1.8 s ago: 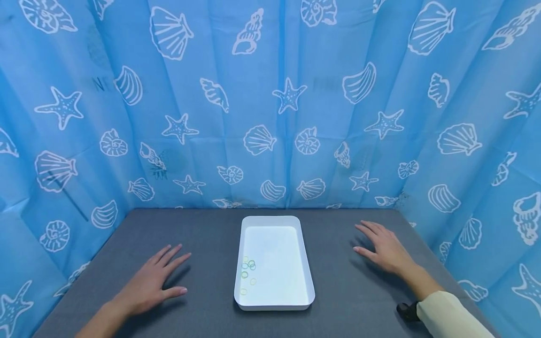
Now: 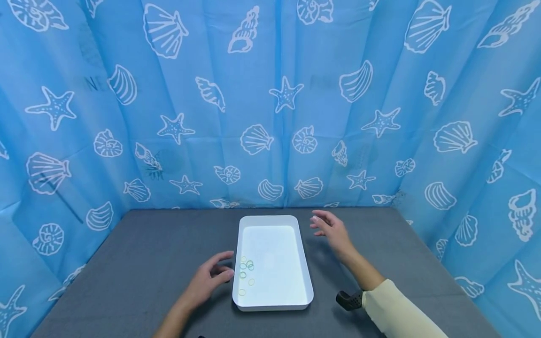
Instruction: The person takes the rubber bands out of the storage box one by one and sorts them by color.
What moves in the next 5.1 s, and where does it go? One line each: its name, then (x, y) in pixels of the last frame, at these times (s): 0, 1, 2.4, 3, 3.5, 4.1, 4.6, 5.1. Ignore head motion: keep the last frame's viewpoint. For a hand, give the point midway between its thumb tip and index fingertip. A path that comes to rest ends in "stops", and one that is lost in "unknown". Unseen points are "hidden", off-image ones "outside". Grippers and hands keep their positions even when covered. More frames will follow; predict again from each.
green rubber band: (249, 263) (249, 263) (249, 263) (249, 263) (249, 263) (249, 264) (248, 261) (254, 251)
right hand: (318, 215) (286, 209) (255, 251) (253, 260) (253, 262) (253, 261) (253, 258) (260, 249)

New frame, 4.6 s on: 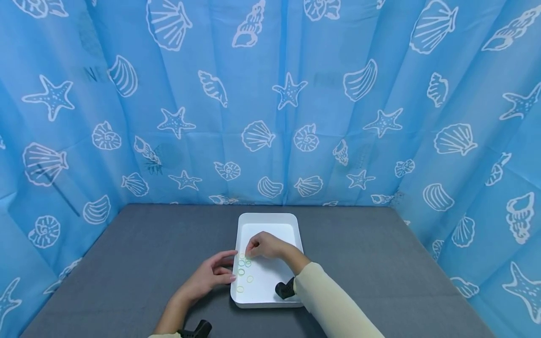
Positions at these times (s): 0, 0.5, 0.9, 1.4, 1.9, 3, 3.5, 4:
green rubber band: (248, 258) (254, 248) (263, 238) (279, 231) (293, 227) (309, 236) stops
right hand: (253, 255) (259, 247) (268, 236) (283, 229) (299, 224) (315, 234) stops

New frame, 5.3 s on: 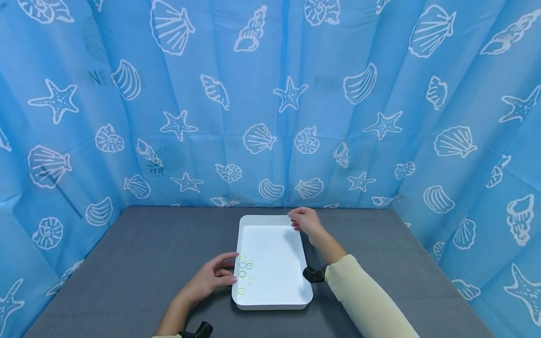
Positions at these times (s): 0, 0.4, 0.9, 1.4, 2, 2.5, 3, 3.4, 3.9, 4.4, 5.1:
yellow rubber band: (243, 258) (243, 258) (243, 258) (243, 258) (243, 258) (245, 260) (247, 259) (248, 258) (252, 255) (265, 242) (290, 235)
right hand: (294, 215) (278, 223) (260, 237) (254, 251) (254, 261) (254, 261) (253, 258) (253, 254) (258, 251) (270, 240) (295, 232)

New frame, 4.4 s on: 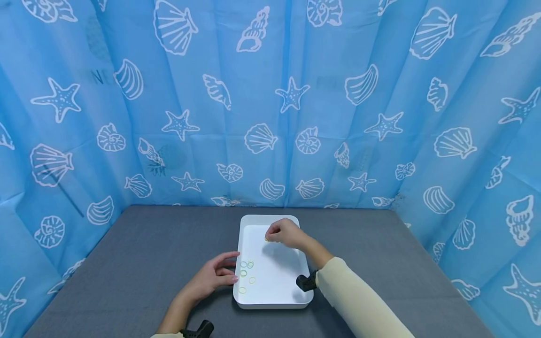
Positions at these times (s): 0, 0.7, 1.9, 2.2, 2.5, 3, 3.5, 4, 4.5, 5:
yellow rubber band: (266, 241) (291, 234) (313, 242) stops
right hand: (271, 239) (296, 232) (322, 243) (322, 244) (322, 244) (322, 245) (322, 245) (322, 241) (316, 229) (299, 226)

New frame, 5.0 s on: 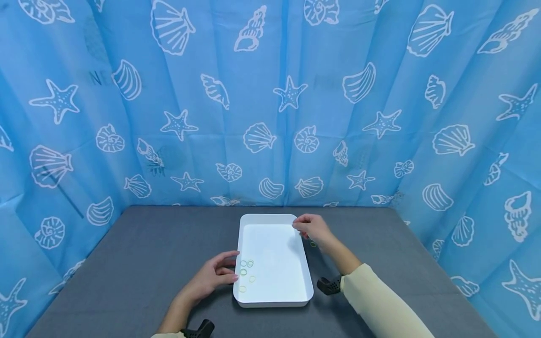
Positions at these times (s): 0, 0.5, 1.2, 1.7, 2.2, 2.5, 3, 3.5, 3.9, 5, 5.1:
yellow rubber band: (250, 263) (250, 263) (250, 263) (250, 263) (250, 263) (250, 263) (249, 263) (250, 263) (250, 262) (268, 239) (272, 237)
right hand: (298, 225) (280, 234) (263, 246) (255, 252) (255, 260) (255, 262) (255, 262) (255, 262) (255, 260) (274, 238) (277, 235)

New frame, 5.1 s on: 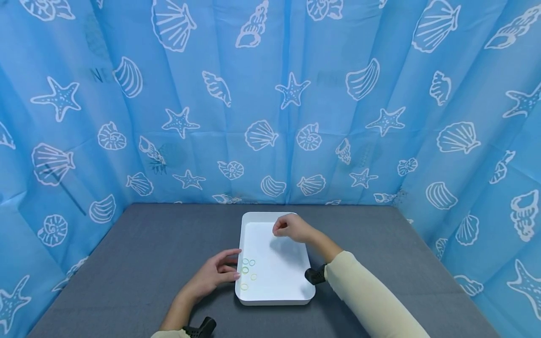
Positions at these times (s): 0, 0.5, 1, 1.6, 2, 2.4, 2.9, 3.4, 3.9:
yellow rubber band: (274, 236) (296, 234) (308, 240) (319, 242) stops
right hand: (279, 234) (301, 231) (314, 237) (325, 240) (327, 241) (328, 241) (327, 239) (322, 226) (305, 216)

